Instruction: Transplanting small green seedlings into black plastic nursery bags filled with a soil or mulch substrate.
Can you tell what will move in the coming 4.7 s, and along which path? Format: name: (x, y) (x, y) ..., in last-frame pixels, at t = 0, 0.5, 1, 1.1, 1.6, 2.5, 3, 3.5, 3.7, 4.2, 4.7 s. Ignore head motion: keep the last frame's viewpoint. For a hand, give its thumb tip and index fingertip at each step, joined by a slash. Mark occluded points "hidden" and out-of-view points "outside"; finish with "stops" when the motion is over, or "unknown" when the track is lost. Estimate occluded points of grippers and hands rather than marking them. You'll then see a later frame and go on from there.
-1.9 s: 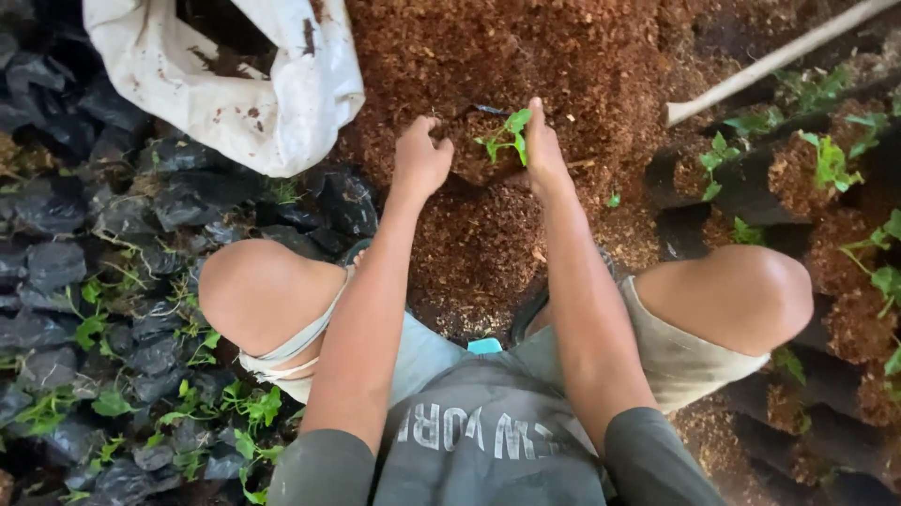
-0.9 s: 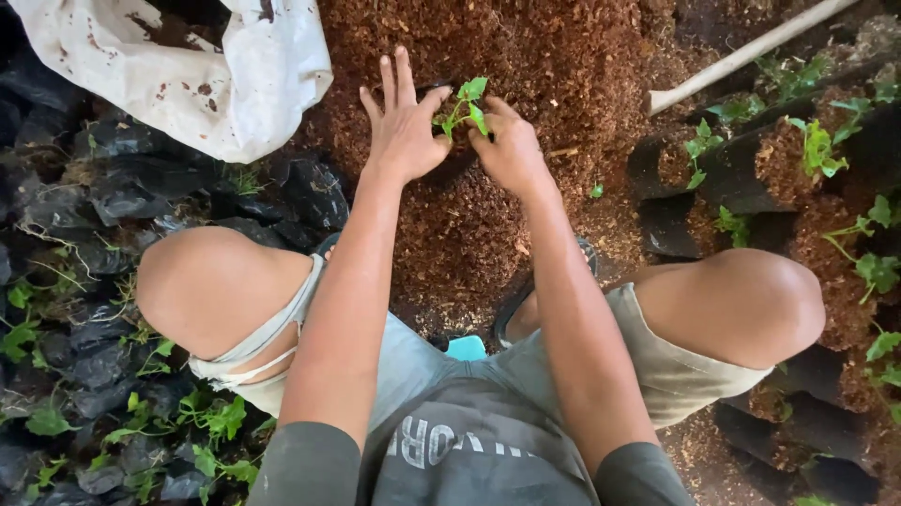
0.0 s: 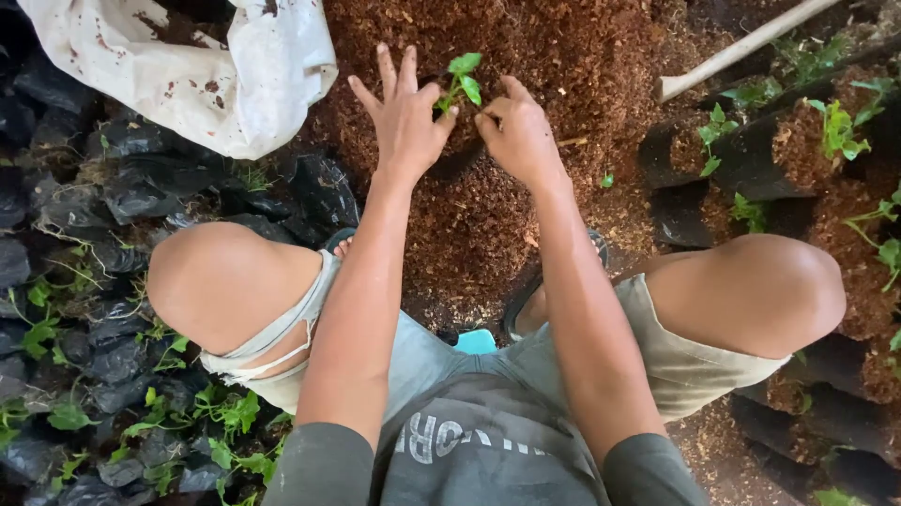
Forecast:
black plastic nursery bag with soil: (459, 126) (460, 125) (462, 120) (463, 116) stops
small green seedling: (459, 83) (465, 84) (478, 88) (481, 85) (483, 89) (485, 82) (486, 90) (483, 71) (484, 72) (485, 81) (484, 84)
left hand: (453, 113)/(438, 105) (442, 123)/(433, 88) (429, 143)/(405, 107) (430, 141)/(409, 107) (431, 129)/(417, 110) (453, 117)/(444, 113) (468, 125)/(451, 110) (465, 101)/(448, 102) (466, 98)/(450, 101) (464, 108)/(450, 106) (449, 118)/(437, 119)
right hand: (486, 124)/(485, 117) (503, 136)/(483, 135) (480, 160)/(454, 158) (482, 166)/(463, 170) (480, 159)/(456, 152) (496, 126)/(485, 110) (512, 189)/(506, 162) (486, 123)/(478, 107) (490, 146)/(475, 119) (504, 136)/(488, 121) (487, 140)/(471, 125)

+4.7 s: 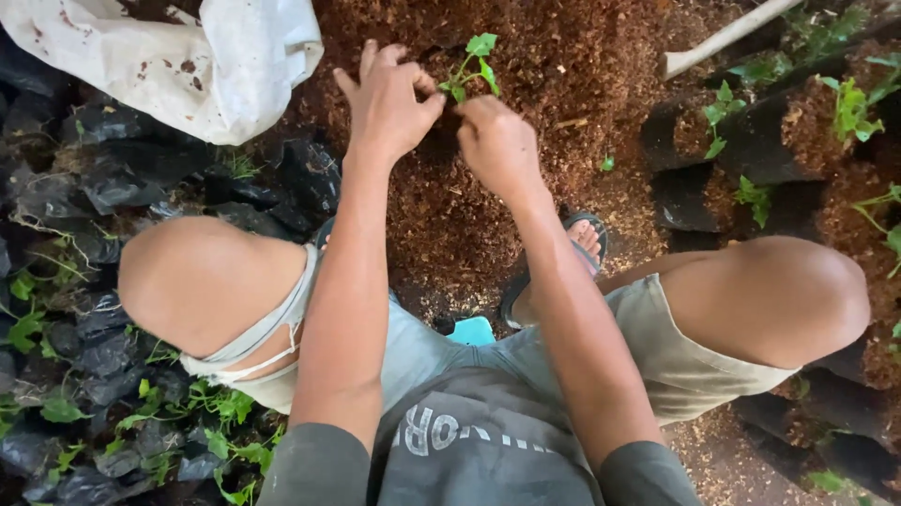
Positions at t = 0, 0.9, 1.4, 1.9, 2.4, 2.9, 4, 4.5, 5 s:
black plastic nursery bag with soil: (459, 101) (454, 114) (450, 109) (445, 110) (450, 91) (453, 92) (451, 101) (447, 90) (447, 86)
small green seedling: (473, 67) (472, 84) (474, 84) (470, 94) (474, 86) (471, 83) (444, 93) (452, 100) (450, 101)
left hand: (437, 105)/(426, 106) (410, 117)/(413, 139) (413, 95)/(396, 109) (403, 101)/(392, 94) (447, 130)/(449, 129) (441, 122)/(442, 123) (420, 136)/(427, 127) (448, 141)/(453, 129) (446, 131)/(449, 135)
right hand: (478, 126)/(460, 110) (504, 101)/(502, 101) (490, 105)/(509, 112) (493, 110)/(491, 115) (492, 137)/(467, 126) (480, 139)/(465, 135) (500, 95)/(495, 95) (497, 119)/(480, 116) (497, 134)/(493, 130)

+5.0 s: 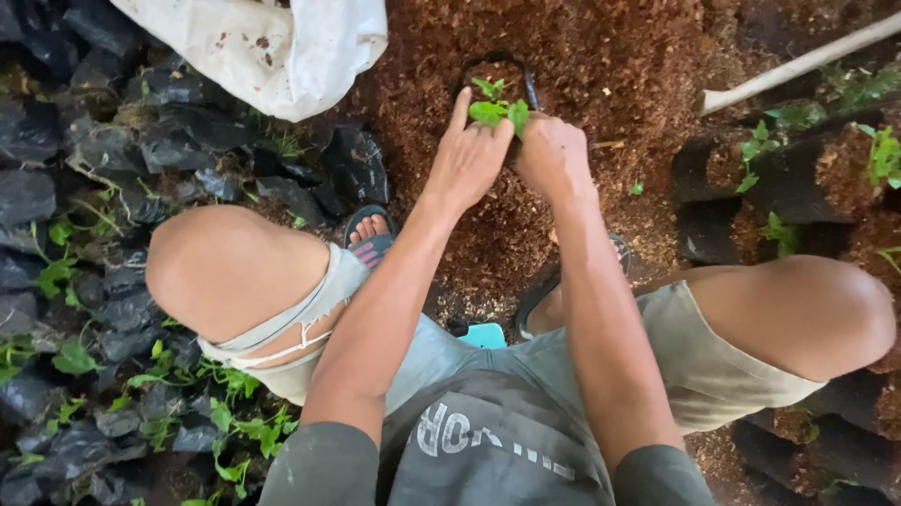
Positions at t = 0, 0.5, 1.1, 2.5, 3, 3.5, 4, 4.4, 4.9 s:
small green seedling: (498, 107) (498, 105) (495, 93) (488, 81) (499, 93) (500, 92) (504, 89) (487, 96) (489, 94)
left hand: (491, 135)/(493, 140) (498, 141)/(501, 112) (492, 105)/(480, 100) (493, 99)/(482, 105) (493, 115)/(490, 94) (495, 130)/(493, 128) (495, 119)/(484, 118) (487, 129)/(481, 131) (495, 126)/(488, 119)
right hand: (540, 144)/(536, 140) (529, 131)/(526, 128) (528, 137)/(517, 122) (561, 103)/(545, 107) (558, 92)/(553, 78) (531, 119)/(526, 127) (356, 246)/(379, 190) (623, 42)/outside (550, 68)/(555, 58)

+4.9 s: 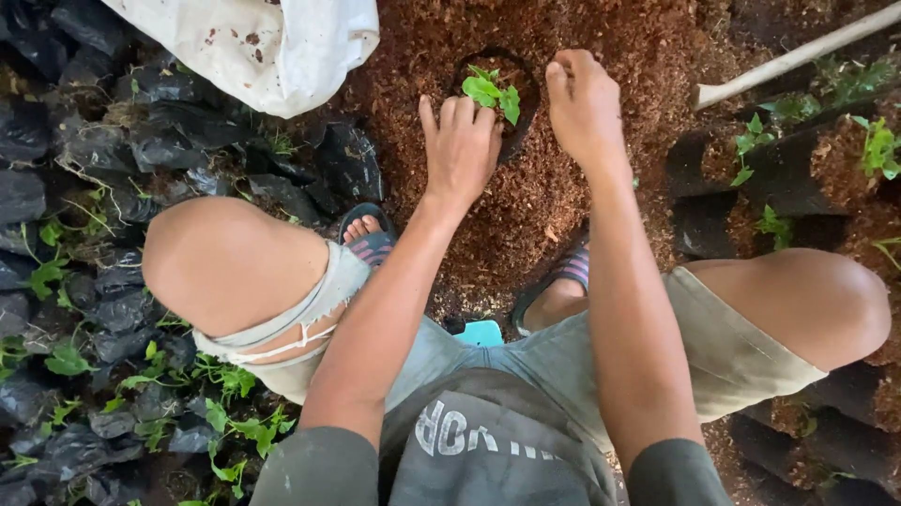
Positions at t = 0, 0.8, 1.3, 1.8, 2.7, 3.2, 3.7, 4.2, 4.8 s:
black plastic nursery bag with soil: (496, 101) (505, 102) (509, 111) (498, 105) (493, 96) (491, 114) (490, 114) (491, 127) (501, 120)
small green seedling: (491, 93) (493, 76) (490, 91) (479, 80) (482, 81) (479, 85) (472, 95) (488, 99) (493, 92)
left hand: (497, 126)/(490, 118) (468, 121)/(475, 108) (498, 138)/(503, 139) (483, 145)/(488, 129) (488, 135)/(491, 132) (494, 108)/(479, 109) (479, 125)/(465, 117) (449, 116)/(442, 128) (464, 134)/(465, 125)
right hand: (555, 68)/(560, 58) (552, 113)/(549, 123) (562, 94)/(556, 102) (561, 113)/(549, 99) (530, 144)/(518, 152) (541, 113)/(546, 76) (523, 95)/(534, 66) (529, 115)/(532, 126) (528, 141)/(532, 145)

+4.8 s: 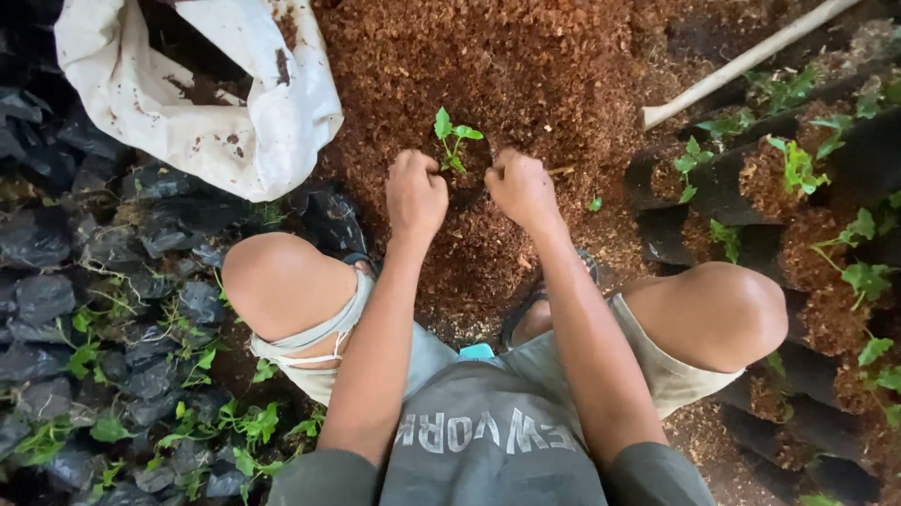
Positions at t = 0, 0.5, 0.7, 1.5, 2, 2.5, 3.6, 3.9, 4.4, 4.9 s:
left hand: (433, 178)/(433, 171) (450, 194)/(456, 192) (450, 178)/(444, 174) (455, 170)/(440, 153) (455, 168)/(444, 161) stops
right hand: (491, 177)/(496, 179) (483, 187)/(477, 190) (479, 183)/(480, 181) (522, 119)/(515, 113) (505, 185)/(518, 158) (514, 149)/(515, 154) (493, 216)/(497, 205) (486, 168)/(484, 148) (462, 190)/(456, 157) (457, 175)/(458, 141)

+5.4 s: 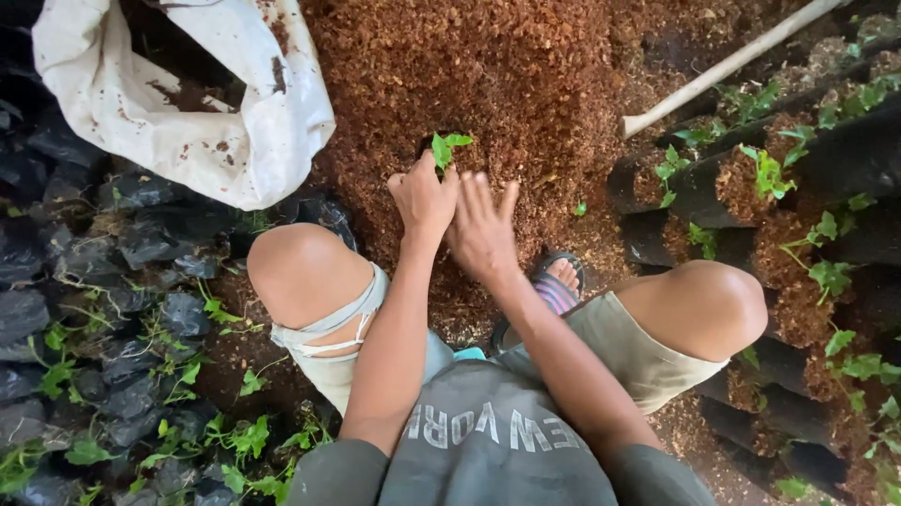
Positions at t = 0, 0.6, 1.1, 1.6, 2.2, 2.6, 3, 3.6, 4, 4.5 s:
small green seedling: (448, 148) (454, 142) (454, 147) (467, 158) (471, 160) (461, 167) (475, 180) (473, 196) (465, 172) (466, 164)
left hand: (451, 171)/(441, 164) (445, 171)/(434, 138) (423, 182)/(413, 178) (426, 175)/(415, 157) (463, 175)/(443, 158) (460, 167)/(443, 170) (461, 179)/(455, 175) (458, 185)/(459, 178) (454, 173)/(450, 163) (438, 173)/(447, 144)
right hand: (448, 222)/(455, 181) (492, 158)/(496, 134) (486, 159)/(489, 172) (482, 187)/(486, 191) (464, 241)/(484, 201) (481, 233)/(486, 219) (500, 157)/(500, 136) (430, 138)/(417, 152) (485, 169)/(480, 159) (476, 160)/(455, 143)

